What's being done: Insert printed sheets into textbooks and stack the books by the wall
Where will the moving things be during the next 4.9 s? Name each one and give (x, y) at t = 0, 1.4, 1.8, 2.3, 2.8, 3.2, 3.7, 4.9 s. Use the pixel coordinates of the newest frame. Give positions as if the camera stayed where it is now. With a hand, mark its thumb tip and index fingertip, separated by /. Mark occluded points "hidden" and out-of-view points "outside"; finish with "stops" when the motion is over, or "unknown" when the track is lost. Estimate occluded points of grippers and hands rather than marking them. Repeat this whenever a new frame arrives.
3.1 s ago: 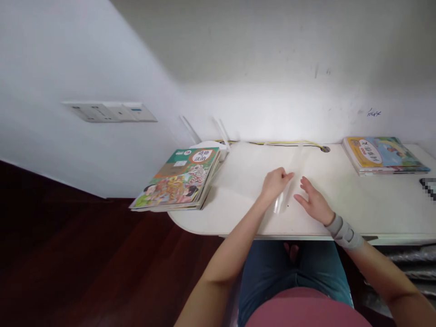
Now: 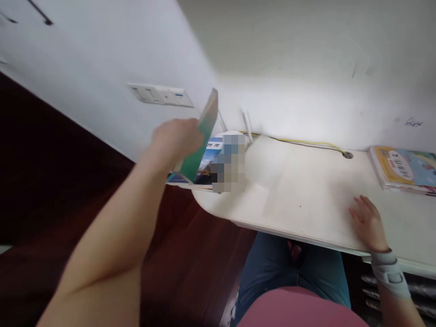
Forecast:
green illustrated textbook: (200, 141) (290, 188) (302, 188) (304, 191) stops
left hand: (198, 135)/(195, 133) (275, 184)/(269, 174) (335, 210)/(332, 186) (345, 213)/(343, 200) (350, 215)/(347, 201) (352, 228)/(349, 210) (340, 198)/(342, 192) (346, 189)/(345, 175)
right hand: (351, 209)/(354, 199) (347, 212)/(348, 201) (348, 210)/(350, 200) (353, 208)/(349, 196) (356, 208)/(353, 195) (355, 208)/(352, 196) (353, 208)/(347, 197) (347, 181)/(348, 176)

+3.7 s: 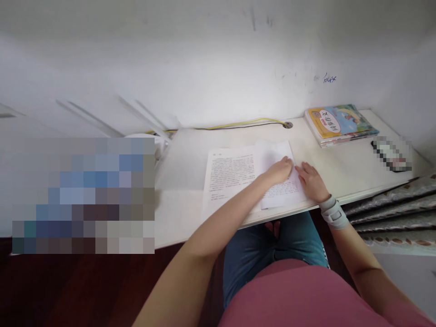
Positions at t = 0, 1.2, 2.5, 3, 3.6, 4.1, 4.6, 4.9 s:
left hand: (288, 171)/(290, 164) (292, 160)/(289, 148) (291, 162)/(291, 148) (294, 184)/(289, 160) (297, 173)/(289, 153) (307, 191)/(297, 170) (307, 188)/(295, 168) (308, 188)/(296, 168)
right hand: (301, 176)/(295, 168) (292, 153)/(293, 147) (297, 145)/(294, 144) (301, 172)/(299, 155) (302, 180)/(298, 159) (305, 180)/(309, 186) (313, 181)/(316, 184) (311, 184)/(315, 187)

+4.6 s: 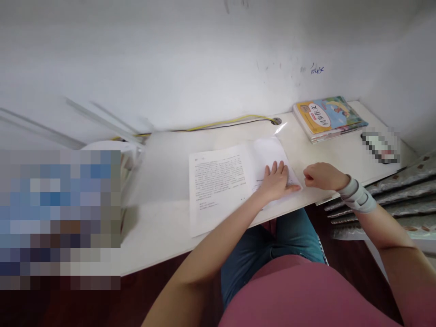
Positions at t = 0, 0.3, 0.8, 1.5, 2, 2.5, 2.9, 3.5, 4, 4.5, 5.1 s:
green illustrated textbook: (244, 183) (243, 182) (245, 182) (247, 180) (250, 179) (251, 180) (258, 178) (267, 177) (271, 175) (267, 181) (266, 182)
clear plastic book cover: (217, 170) (216, 170) (219, 168) (221, 169) (221, 168) (222, 167) (224, 169) (226, 172) (226, 172) (226, 172) (224, 176)
left hand: (301, 187)/(287, 167) (301, 186)/(288, 166) (294, 187)/(287, 162) (296, 189)/(286, 161) (292, 185)/(282, 159) (292, 188)/(285, 161) (296, 185)/(290, 160) (220, 179)/(216, 166) (236, 179)/(238, 165) (218, 204)/(233, 190) (207, 215)/(208, 201)
right hand: (306, 180)/(309, 183) (304, 183)/(308, 185) (297, 180)/(293, 160) (297, 185)/(292, 161) (301, 182)/(293, 161) (302, 183)/(294, 161) (303, 182)/(295, 161) (291, 183)/(288, 170) (291, 188)/(288, 169) (302, 190)/(297, 169) (296, 191)/(290, 176)

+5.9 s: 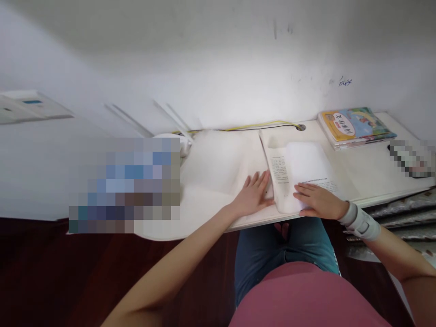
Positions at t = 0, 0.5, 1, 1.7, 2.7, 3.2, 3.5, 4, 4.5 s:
green illustrated textbook: (294, 176) (287, 179) (283, 183) (275, 183) (278, 183) (277, 182) (279, 181) (282, 180) (283, 179)
clear plastic book cover: (253, 169) (253, 170) (248, 170) (248, 167) (246, 164) (244, 166) (244, 166) (245, 166) (248, 169)
left hand: (274, 201)/(270, 175) (245, 192)/(251, 182) (228, 178)/(233, 177) (277, 196)/(272, 175) (238, 185)/(228, 170) (237, 185)/(230, 171) (238, 185)/(229, 172) (239, 186)/(234, 173) (235, 182)/(236, 180)
right hand: (300, 215)/(294, 195) (298, 213)/(293, 195) (304, 190)/(303, 173) (297, 194)/(295, 174) (304, 193)/(302, 171) (287, 202)/(294, 178) (288, 200)/(296, 177) (290, 197)/(295, 176) (278, 200)/(282, 175)

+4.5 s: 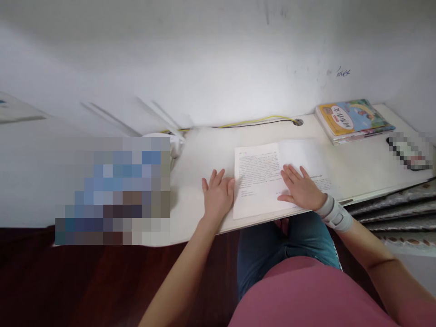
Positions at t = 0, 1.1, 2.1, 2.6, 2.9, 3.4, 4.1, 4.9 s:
green illustrated textbook: (282, 177) (288, 170) (311, 167) (314, 166) (312, 167) (315, 168) (319, 168) (315, 164)
left hand: (233, 183)/(234, 180) (340, 175)/(332, 145) (274, 171)/(276, 172) (304, 159)/(309, 172) (314, 173)/(312, 175) (323, 166)/(317, 173) (333, 197)/(329, 187) (315, 195)/(317, 189)
right hand: (278, 199)/(281, 173) (325, 147)/(309, 146) (326, 173)/(322, 152) (316, 186)/(308, 162) (325, 180)/(322, 154) (322, 181)/(325, 153) (353, 159)/(349, 153) (315, 167)/(313, 143)

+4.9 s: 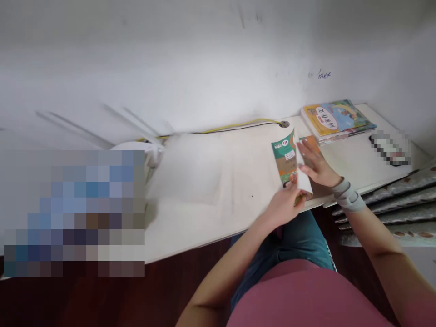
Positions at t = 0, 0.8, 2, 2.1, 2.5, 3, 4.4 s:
green illustrated textbook: (300, 166) (290, 172) (290, 173) (290, 173) (288, 175) (288, 176) (285, 177)
clear plastic book cover: (221, 173) (212, 171) (199, 176) (198, 176) (197, 177) (190, 183) (199, 180)
left hand: (302, 198)/(304, 191) (257, 187)/(254, 171) (253, 185)/(255, 174) (251, 184)/(254, 172) (249, 184)/(254, 173) (268, 193)/(265, 177) (264, 205)/(260, 183)
right hand: (300, 170)/(297, 145) (257, 181)/(249, 170) (254, 173)/(254, 159) (255, 175)/(255, 159) (252, 175)/(250, 162) (265, 151)/(264, 141) (267, 167)/(263, 155)

